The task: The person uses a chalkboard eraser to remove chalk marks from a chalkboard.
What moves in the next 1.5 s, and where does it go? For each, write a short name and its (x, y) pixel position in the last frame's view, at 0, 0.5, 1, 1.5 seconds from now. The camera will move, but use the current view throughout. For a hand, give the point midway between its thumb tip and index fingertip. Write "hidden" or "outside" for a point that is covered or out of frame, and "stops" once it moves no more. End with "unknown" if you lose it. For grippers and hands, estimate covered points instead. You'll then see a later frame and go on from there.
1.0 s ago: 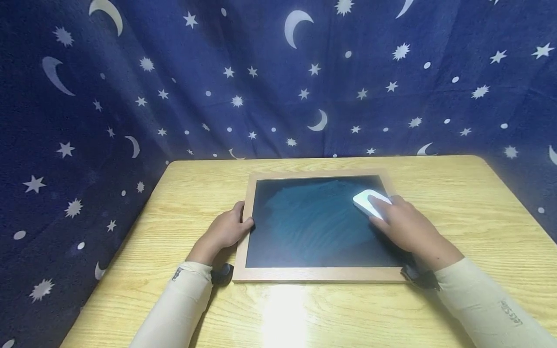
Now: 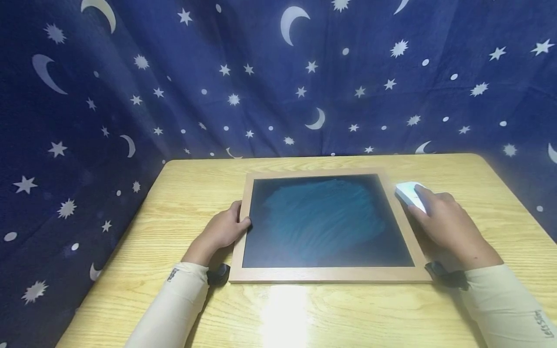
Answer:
white chalkboard eraser: (413, 197) (422, 199) (426, 199) (424, 204)
right hand: (416, 194) (425, 196) (430, 198) (427, 205)

